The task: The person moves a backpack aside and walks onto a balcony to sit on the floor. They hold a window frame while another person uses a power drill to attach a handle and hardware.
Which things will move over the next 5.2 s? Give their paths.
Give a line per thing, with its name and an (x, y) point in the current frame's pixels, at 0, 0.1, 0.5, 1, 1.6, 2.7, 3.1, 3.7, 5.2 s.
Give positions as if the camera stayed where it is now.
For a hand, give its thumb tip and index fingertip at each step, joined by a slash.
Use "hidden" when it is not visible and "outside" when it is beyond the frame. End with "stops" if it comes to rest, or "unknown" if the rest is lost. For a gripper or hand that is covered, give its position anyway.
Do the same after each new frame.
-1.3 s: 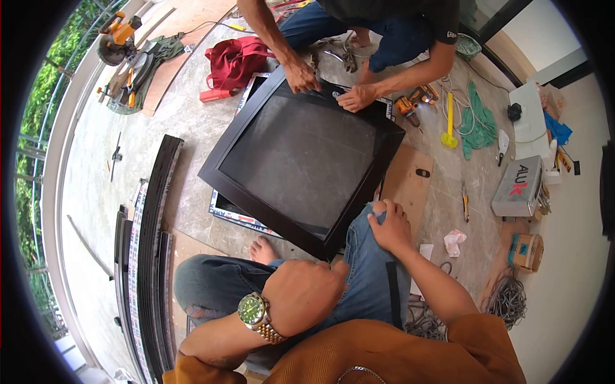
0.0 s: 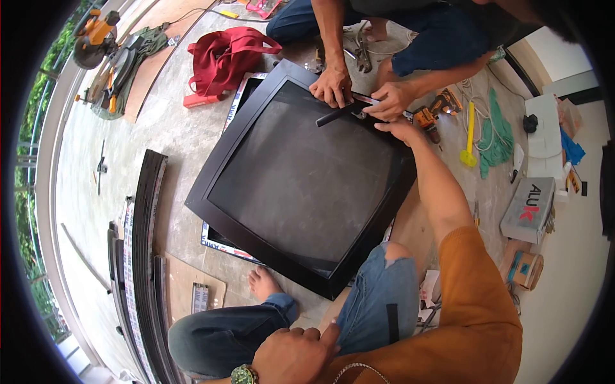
left hand: (330, 351)/(325, 338) (328, 350)/(325, 337) (326, 350)/(324, 336) (325, 350)/(324, 335) (327, 352)/(324, 334) (341, 374)/(333, 362) outside/(334, 374) outside/(334, 380) (349, 380)/(352, 361)
right hand: (377, 124)/(380, 116) (374, 118)/(378, 114) (367, 103)/(364, 105) (363, 101)/(362, 105) (389, 118)/(394, 129) (401, 152)/(406, 138) (391, 248)/(399, 229) (389, 261)/(395, 249) (390, 261)/(397, 247)

